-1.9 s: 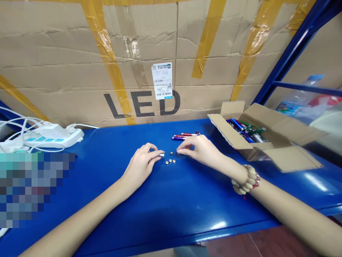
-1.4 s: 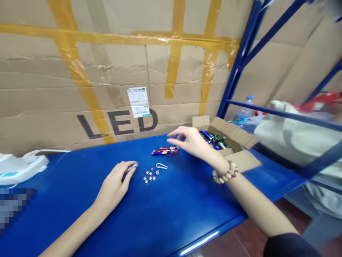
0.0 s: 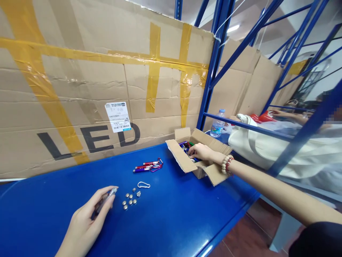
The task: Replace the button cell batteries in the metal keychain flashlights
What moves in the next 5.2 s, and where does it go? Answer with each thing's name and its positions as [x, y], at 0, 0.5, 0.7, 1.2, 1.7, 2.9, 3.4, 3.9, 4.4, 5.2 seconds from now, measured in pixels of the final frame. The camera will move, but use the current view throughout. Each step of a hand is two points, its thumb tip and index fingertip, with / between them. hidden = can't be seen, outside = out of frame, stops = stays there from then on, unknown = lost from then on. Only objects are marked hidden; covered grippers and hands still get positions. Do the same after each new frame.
silver metal flashlight body: [105, 200] [107, 202] [109, 203] [110, 203] [108, 202] [109, 201] [113, 202] [113, 205] [110, 200] [106, 199]
left hand: [115, 197]/[115, 189] [116, 200]/[117, 191] [118, 201]/[119, 193] [119, 200]/[120, 193] [119, 198]/[121, 192] [118, 199]/[120, 191] [117, 202]/[121, 194] [116, 206]/[122, 198] [116, 197]/[119, 191] [112, 196]/[117, 191]
right hand: [190, 157]/[188, 156] [190, 158]/[188, 156] [189, 157]/[188, 156] [188, 158]/[188, 159] [162, 207]/[163, 207] [191, 155]/[190, 156] [140, 188]/[136, 182] [182, 145]/[182, 145] [194, 156]/[191, 155] unknown

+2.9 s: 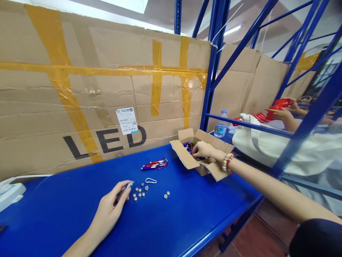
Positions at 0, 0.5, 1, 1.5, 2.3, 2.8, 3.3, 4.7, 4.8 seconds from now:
silver metal flashlight body: [123, 191] [126, 192] [126, 194] [123, 190] [121, 189] [121, 193] [123, 193] [128, 196] [129, 196]
button cell battery: hidden hidden hidden hidden hidden [148, 166] [123, 191] [133, 192] [133, 192]
left hand: [131, 189]/[131, 184] [130, 192]/[133, 186] [129, 194]/[134, 189] [129, 188]/[131, 184] [126, 187]/[129, 183] [126, 192]/[128, 186] [128, 192]/[129, 188] [133, 198]/[134, 193] [132, 198]/[133, 192]
right hand: [194, 154]/[194, 155] [148, 179]/[145, 175] [185, 144]/[185, 144] [197, 154]/[195, 154] unknown

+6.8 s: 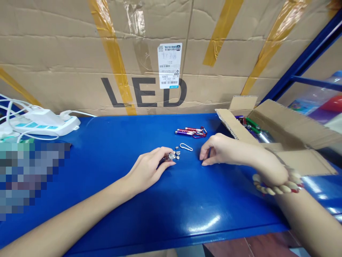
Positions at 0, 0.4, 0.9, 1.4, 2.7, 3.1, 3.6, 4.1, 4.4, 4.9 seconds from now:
silver metal flashlight body: [167, 157] [167, 158] [167, 159] [162, 152] [170, 160] [172, 163] [170, 163] [167, 156] [164, 152] [156, 151]
silver carabiner clip: [186, 147] [186, 147] [186, 147] [186, 147] [186, 147] [186, 147] [186, 147] [186, 147] [186, 147] [180, 154]
silver flashlight end cap: [178, 153] [178, 153] [178, 153] [178, 153] [177, 159] [178, 164] [176, 162] [173, 155] [170, 148] [159, 143]
button cell battery: hidden [190, 166] [172, 156] [167, 149] hidden hidden hidden hidden hidden hidden
left hand: [173, 160]/[173, 156] [175, 163]/[173, 157] [175, 162]/[174, 158] [168, 152]/[170, 152] [170, 160]/[177, 157] [172, 164]/[178, 164] [171, 164]/[180, 162] [168, 157]/[175, 157] [167, 153]/[172, 150] [170, 152]/[159, 157]
right hand: [202, 164]/[201, 163] [189, 168]/[189, 166] [177, 158]/[173, 157] [183, 144]/[179, 145] [176, 161]/[180, 161] [175, 164]/[181, 162] [173, 168]/[181, 168] [175, 161]/[177, 151] [186, 153]/[185, 148] [177, 160]/[175, 160]

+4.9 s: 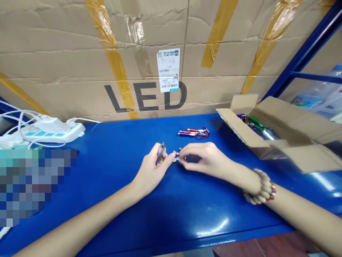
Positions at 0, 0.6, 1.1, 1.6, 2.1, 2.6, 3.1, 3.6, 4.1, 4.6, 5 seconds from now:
silver metal flashlight body: [160, 153] [162, 157] [164, 158] [174, 158] [174, 162] [176, 160] [175, 161] [179, 160] [176, 160] [179, 156] [178, 160]
silver carabiner clip: [183, 155] [174, 166] [176, 164] [178, 149] [183, 156] [188, 163] [194, 171] hidden hidden hidden hidden
silver flashlight end cap: [163, 145] [165, 149] [167, 151] [177, 156] [185, 162] hidden hidden hidden hidden hidden hidden
left hand: [173, 153]/[163, 159] [172, 155]/[166, 163] [174, 158]/[167, 164] [175, 160]/[174, 169] [178, 164]/[177, 161] [169, 160]/[172, 160] [175, 163]/[178, 160] [169, 155]/[166, 150] [163, 149]/[164, 149] [164, 146]/[164, 160] [166, 149]/[168, 157]
right hand: [181, 161]/[179, 161] [176, 170]/[172, 165] [175, 166]/[177, 169] [183, 156]/[175, 149] [181, 151]/[170, 154] [186, 154]/[192, 175] [180, 157]/[185, 174] [178, 159]/[171, 162] [177, 159]/[170, 162] [176, 161]/[166, 157] [176, 164]/[168, 162]

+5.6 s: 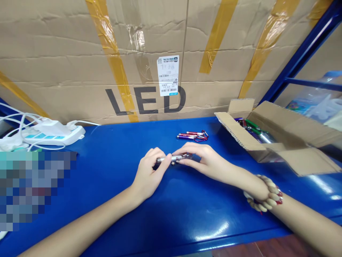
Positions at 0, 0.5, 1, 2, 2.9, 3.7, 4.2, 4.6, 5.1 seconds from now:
silver metal flashlight body: [167, 159] [164, 154] [169, 159] [165, 164] [172, 160] [168, 167] [172, 163] [168, 163] [163, 152]
silver carabiner clip: [185, 156] [184, 153] [177, 156] [174, 162] [178, 153] hidden hidden hidden [192, 152]
silver flashlight end cap: [178, 157] [177, 154] [173, 156] [173, 163] [176, 157] [176, 163] [183, 152] [185, 155] [187, 157]
left hand: [170, 154]/[165, 169] [169, 147]/[168, 163] [174, 155]/[174, 171] [174, 158]/[167, 171] [175, 160]/[176, 170] [177, 166]/[173, 168] [178, 164]/[179, 163] [172, 165]/[177, 164] [169, 154]/[168, 153]
right hand: [179, 162]/[172, 155] [183, 149]/[173, 142] [181, 163]/[170, 155] [178, 169]/[167, 161] [182, 160]/[175, 157] [177, 158]/[177, 160] [187, 150]/[185, 153] [188, 160]/[186, 164] [181, 175]/[180, 174]

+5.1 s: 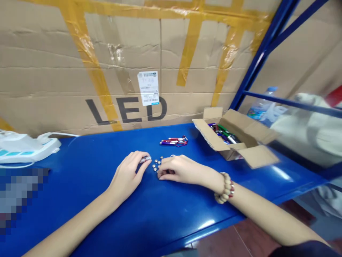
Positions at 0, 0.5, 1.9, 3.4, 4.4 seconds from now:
silver metal flashlight body: [145, 159] [143, 159] [141, 157] [139, 154] [139, 153]
left hand: [150, 160]/[150, 160] [151, 158]/[148, 157] [149, 155]/[145, 156] [144, 153]/[143, 154] [143, 154]/[145, 156]

